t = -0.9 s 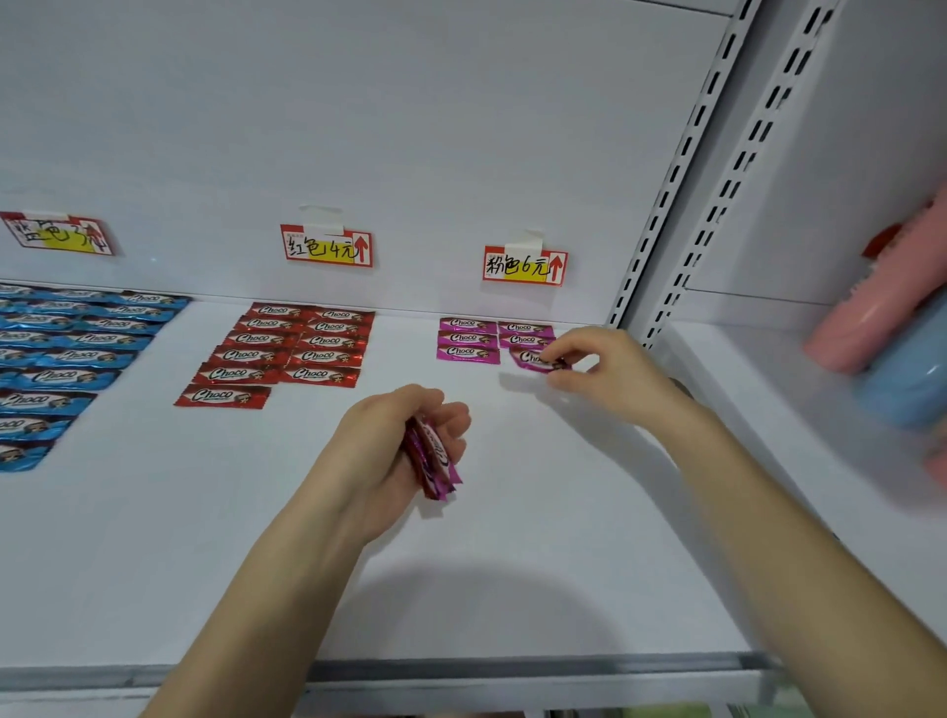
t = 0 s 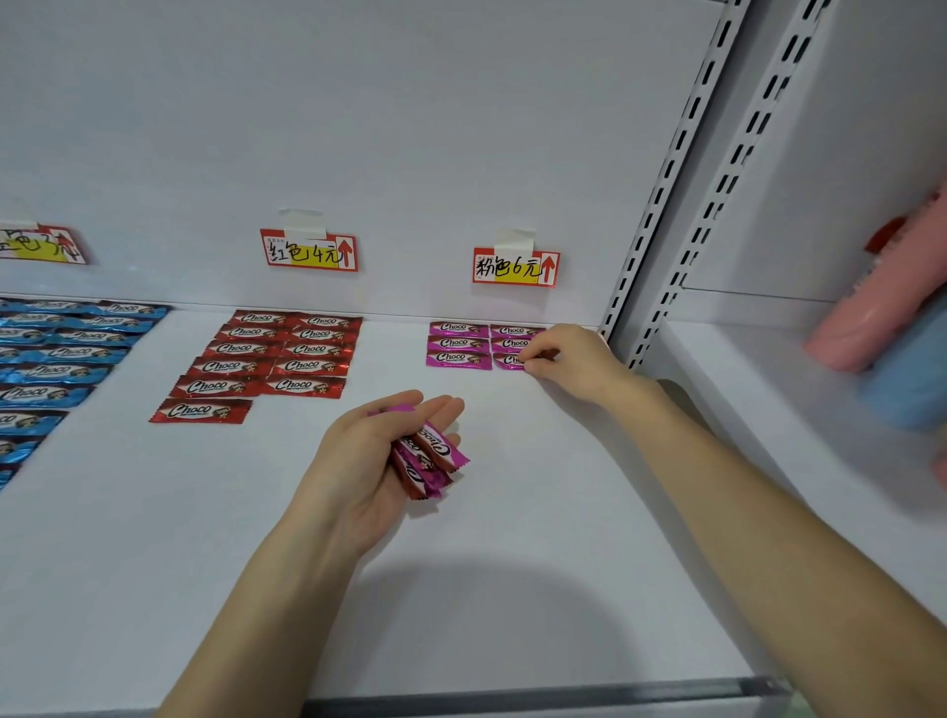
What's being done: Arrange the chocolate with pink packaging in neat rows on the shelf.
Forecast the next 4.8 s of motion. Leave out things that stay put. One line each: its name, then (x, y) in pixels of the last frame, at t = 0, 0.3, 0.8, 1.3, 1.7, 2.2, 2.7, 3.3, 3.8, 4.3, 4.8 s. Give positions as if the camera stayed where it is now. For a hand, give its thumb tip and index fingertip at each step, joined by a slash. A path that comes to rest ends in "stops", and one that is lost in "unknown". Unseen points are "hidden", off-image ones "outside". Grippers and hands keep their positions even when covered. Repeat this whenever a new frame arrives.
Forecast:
pink Choco chocolate bar: (435, 441) (429, 428) (417, 404) (446, 425) (460, 468) (459, 458) (456, 377) (454, 377) (456, 375) (452, 382) (452, 382)
pink Choco chocolate bar: (423, 460) (417, 456) (405, 440) (423, 513) (409, 502) (394, 489) (381, 477) (380, 459) (379, 452) (378, 430) (440, 441)
pink Choco chocolate bar: (410, 472) (404, 470) (397, 459) (410, 531) (398, 557) (389, 532) (370, 490) (363, 482) (363, 483) (380, 483) (388, 523)
left hand: (430, 418)/(435, 386) (424, 411)/(431, 385) (410, 383)/(408, 343) (425, 424)/(439, 402) (430, 433)/(464, 434) (417, 421)/(444, 419) (380, 440)/(392, 414) (375, 434)/(388, 409) (371, 427)/(387, 400) (382, 391)/(391, 362) (406, 422)/(414, 408)
right hand: (528, 362)/(516, 357) (531, 350)/(522, 344) (469, 384)/(475, 402) (452, 460)/(449, 468) (460, 432)/(466, 408) (468, 482)/(452, 458) (460, 378)/(455, 372) (463, 375)/(454, 382) (463, 373)/(456, 378) (412, 426)/(415, 425) (441, 454)/(456, 438)

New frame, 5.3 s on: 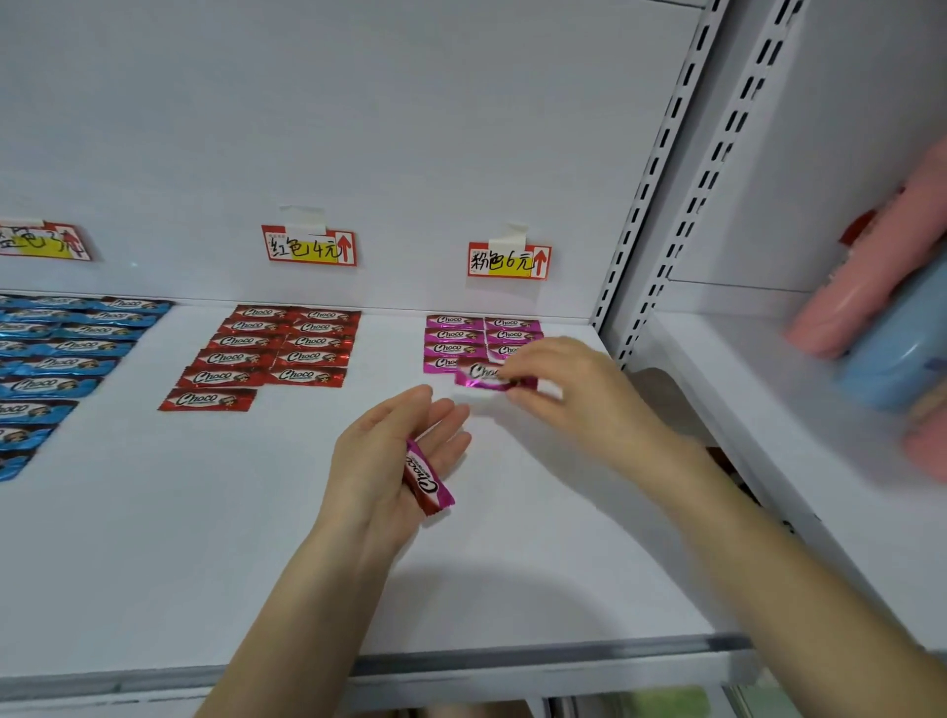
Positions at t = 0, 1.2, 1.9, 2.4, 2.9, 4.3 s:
pink Choco chocolate bar: (494, 376) (518, 366) (514, 366) hidden hidden hidden
pink Choco chocolate bar: (422, 475) (415, 473) (394, 437) (437, 398) (454, 413) (452, 382)
left hand: (436, 394)/(440, 392) (429, 399)/(441, 399) (339, 355)/(367, 326) (412, 405)/(429, 397) (420, 386)/(438, 376) (435, 439)/(416, 414)
right hand: (507, 389)/(497, 375) (527, 363)/(527, 366) (405, 459)/(408, 462) (461, 401)/(452, 378) (463, 426)/(456, 416) (462, 380)/(462, 389)

